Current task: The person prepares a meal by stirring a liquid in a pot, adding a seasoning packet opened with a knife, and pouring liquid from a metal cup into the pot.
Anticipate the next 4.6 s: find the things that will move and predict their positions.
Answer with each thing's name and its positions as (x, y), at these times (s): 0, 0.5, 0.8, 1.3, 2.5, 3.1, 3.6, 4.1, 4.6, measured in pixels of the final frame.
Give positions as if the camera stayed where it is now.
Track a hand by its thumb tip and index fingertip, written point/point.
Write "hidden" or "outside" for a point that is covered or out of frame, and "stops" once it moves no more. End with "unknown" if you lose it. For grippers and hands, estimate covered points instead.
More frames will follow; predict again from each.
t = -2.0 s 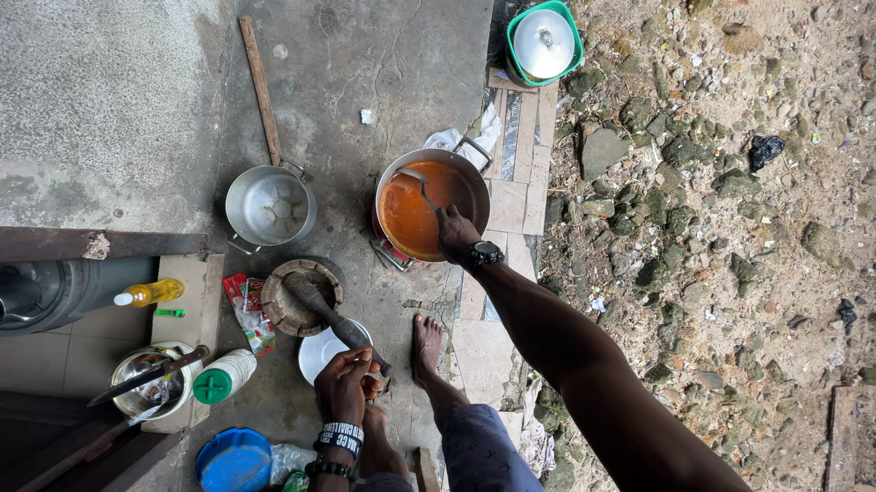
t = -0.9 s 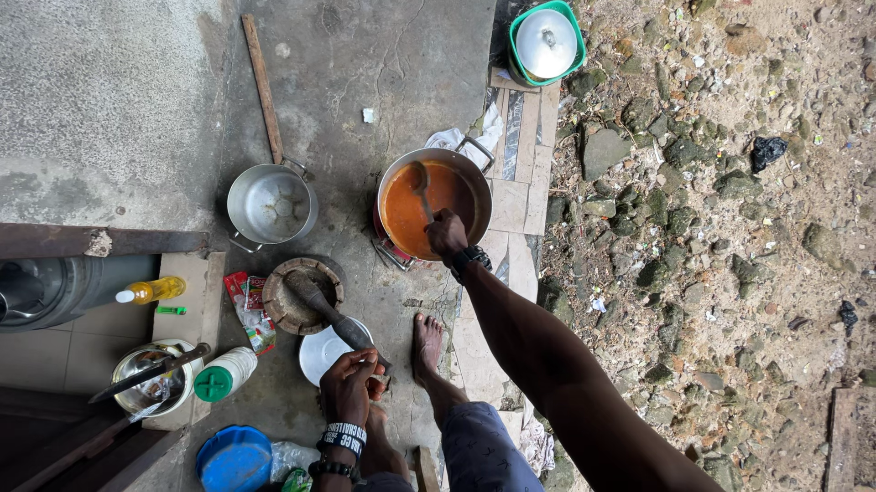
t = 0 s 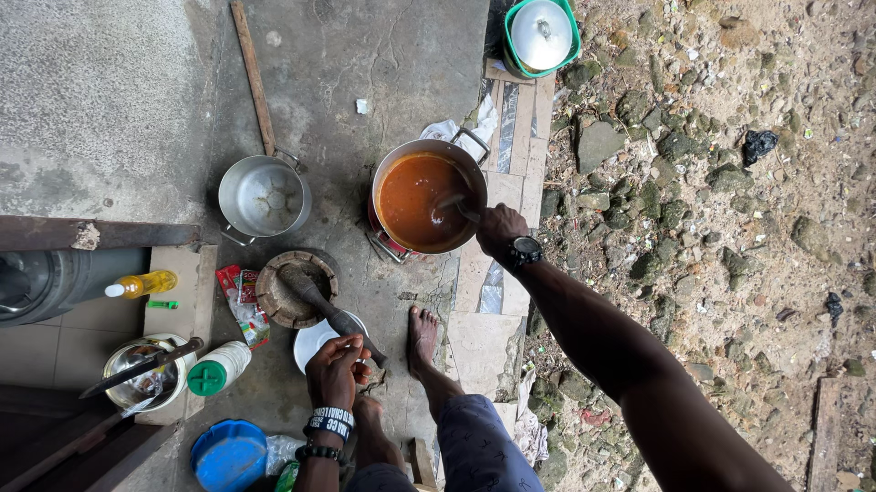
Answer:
metal cooking spoon: (464, 212) (427, 231) (457, 214) (443, 228) (430, 213) (431, 207) (454, 209) (439, 237) (424, 220)
right hand: (483, 224)/(485, 225) (447, 247)/(450, 248) (473, 237)/(474, 234) (461, 239)/(460, 237) (450, 228)/(447, 227) (446, 220)/(448, 220) (468, 220)/(466, 221) (462, 240)/(460, 242) (447, 236)/(441, 233)

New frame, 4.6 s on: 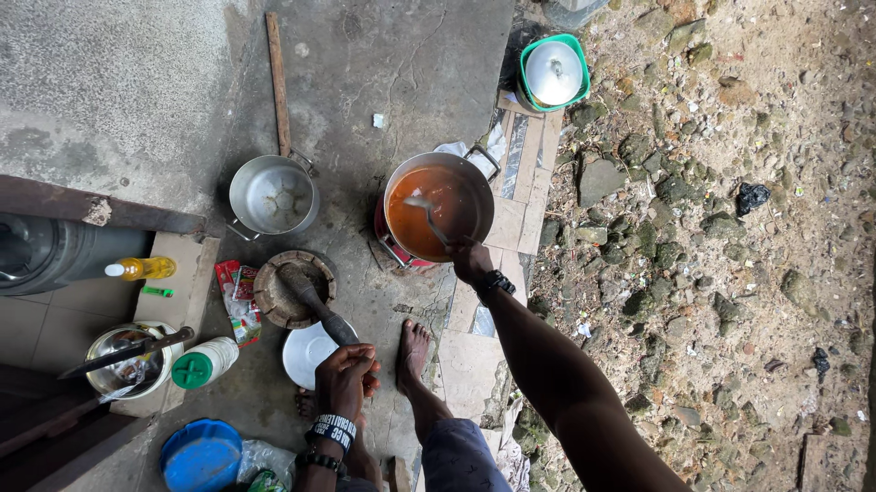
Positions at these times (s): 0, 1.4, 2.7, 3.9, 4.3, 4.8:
metal cooking spoon: (434, 225) (425, 268) stops
yellow seasoning packet: hidden hidden hidden (274, 381) (378, 361) (417, 429)
left hand: (371, 351)/(373, 350) (391, 369)/(373, 347) (233, 385)/(234, 380) (243, 398)/(242, 377) (337, 412)/(321, 391) (405, 423)/(400, 413)
right hand: (454, 249)/(448, 246) (446, 314)/(446, 295) (222, 319)/(225, 313) (277, 367)/(282, 362) (385, 362)/(385, 356) (420, 425)/(417, 410)

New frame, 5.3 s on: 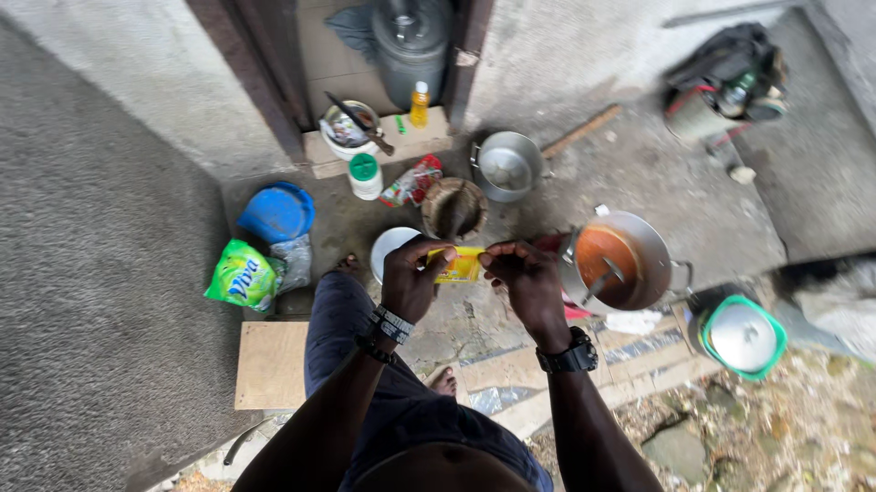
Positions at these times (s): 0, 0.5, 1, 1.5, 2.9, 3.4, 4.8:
large kitchen knife: (359, 123) (359, 123) (356, 114) hidden (476, 179) (479, 195) (504, 225)
yellow seasoning packet: (461, 265) (334, 186) (333, 183) (325, 169) (449, 206) (448, 208) (458, 213)
left hand: (447, 256)/(449, 250) (325, 186)/(322, 184) (329, 179)/(327, 182) (318, 164)/(319, 167) (443, 195)/(446, 186) (437, 185)/(444, 180) (446, 194)/(454, 183)
right hand: (486, 259)/(484, 257) (402, 233)/(405, 236) (392, 171)/(399, 165) (384, 173)/(390, 180) (482, 259)/(495, 263) (475, 261)/(492, 252) (483, 254)/(475, 260)

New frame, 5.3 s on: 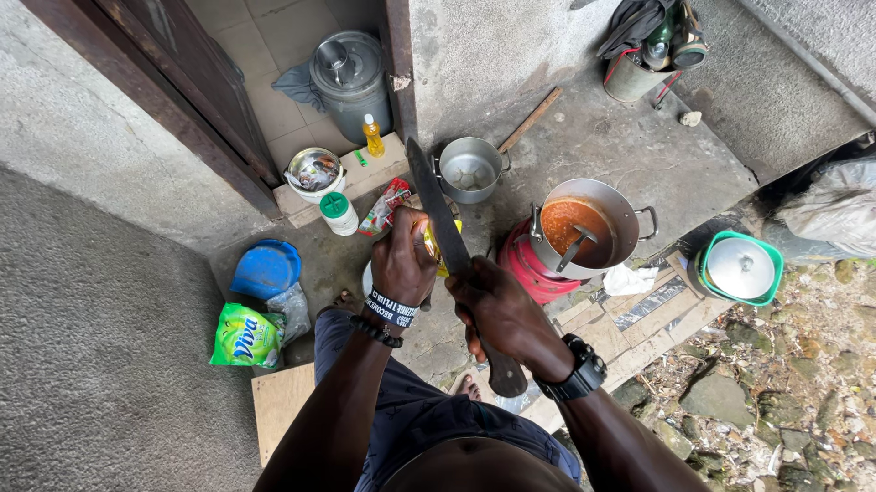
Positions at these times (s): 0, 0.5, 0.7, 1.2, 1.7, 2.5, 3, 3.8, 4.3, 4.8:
large kitchen knife: (454, 253) (455, 249) (458, 258) (505, 199) (493, 207) (463, 234) (452, 255) (456, 266) (466, 266) (473, 297)
yellow seasoning packet: (435, 243) (443, 243) (442, 250) (452, 276) (452, 263) (433, 250) (426, 249) (436, 267) (404, 245) (398, 231)
left hand: (420, 230)/(422, 218) (423, 228)/(426, 223) (419, 230)/(424, 222) (450, 242)/(452, 238) (447, 246)/(451, 243) (435, 235)/(431, 236) (428, 237)/(427, 230) (420, 256)/(428, 238) (399, 228)/(392, 224) (399, 220)/(393, 206)
right hand: (454, 278)/(453, 288) (452, 278)/(447, 280) (456, 281)/(451, 288) (479, 246)/(486, 234) (471, 254)/(476, 243) (463, 274)/(468, 279) (454, 290)/(466, 294) (451, 294)/(456, 306) (461, 292)/(468, 309) (489, 319)/(517, 368)

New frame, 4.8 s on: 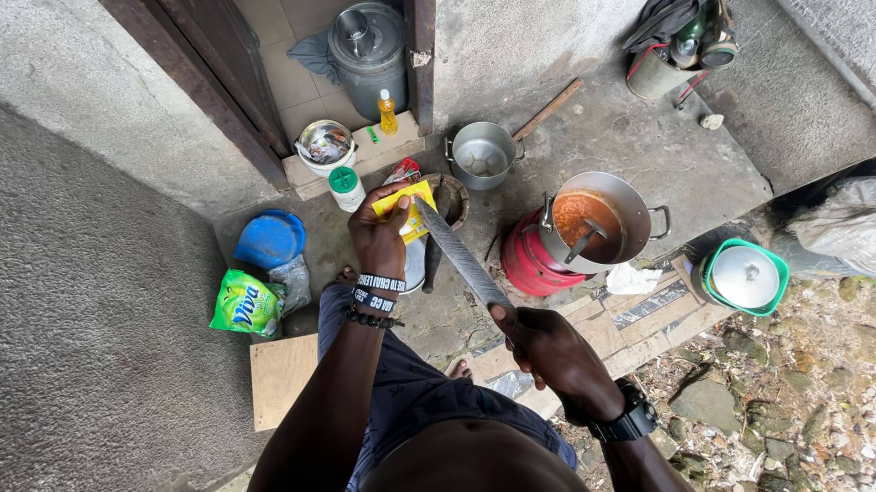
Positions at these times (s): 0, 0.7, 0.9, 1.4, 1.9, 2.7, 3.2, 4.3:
large kitchen knife: (480, 282) (486, 277) (500, 274) (486, 283) (471, 291) (506, 254) (511, 275) (506, 271)
yellow seasoning packet: (408, 210) (418, 207) (421, 207) (415, 215) (414, 204) (429, 216) (423, 217) (432, 208)
left hand: (409, 200)/(405, 185) (409, 204)/(416, 186) (421, 201)/(420, 191) (413, 201)/(409, 186) (407, 190)/(411, 180) (429, 213)/(414, 180) (426, 205)/(425, 191) (424, 208)/(440, 196)
right hand: (496, 304)/(519, 355) (493, 300)/(515, 347) (505, 292)/(524, 336) (489, 305)/(496, 291) (486, 295)/(452, 293) (511, 268)/(504, 270) (518, 293)/(525, 293) (521, 295)/(529, 277)

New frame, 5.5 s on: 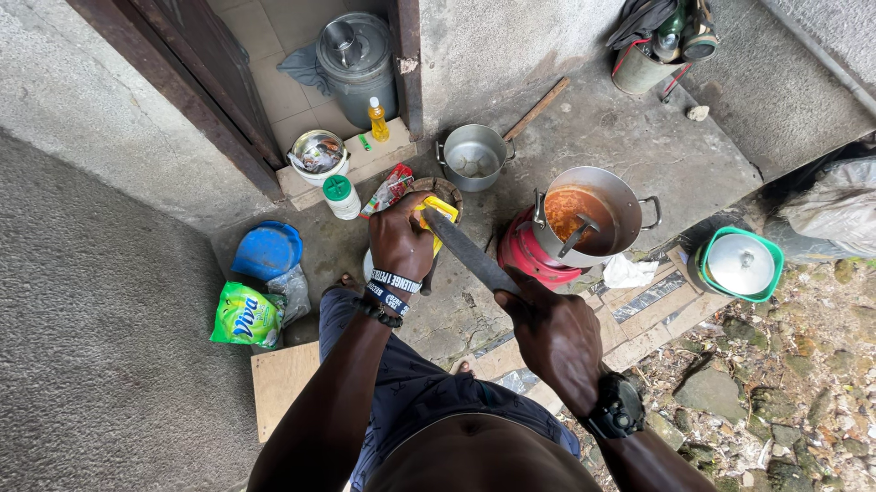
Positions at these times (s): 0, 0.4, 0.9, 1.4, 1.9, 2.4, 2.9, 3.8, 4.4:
large kitchen knife: (491, 273) (493, 268) (503, 246) (518, 251) (493, 277) (493, 276) (544, 237) (508, 213) (498, 213)
yellow seasoning packet: (438, 219) (442, 212) (446, 221) (452, 229) (447, 220) (447, 214) (461, 247) (453, 251) (443, 220)
left hand: (424, 221)/(432, 194) (432, 226)/(431, 177) (437, 232)/(432, 165) (441, 230)/(441, 208) (430, 206)/(436, 205) (429, 212)/(433, 197) (448, 227)/(448, 221) (452, 245)/(459, 235) (455, 237)/(444, 213)
right hand: (498, 297)/(509, 278) (498, 289)/(507, 268) (506, 267)/(518, 244) (524, 265)/(528, 266) (509, 290)/(494, 311) (505, 288)/(490, 310) (507, 252)/(514, 259) (484, 240)/(479, 237) (480, 238)/(473, 239)

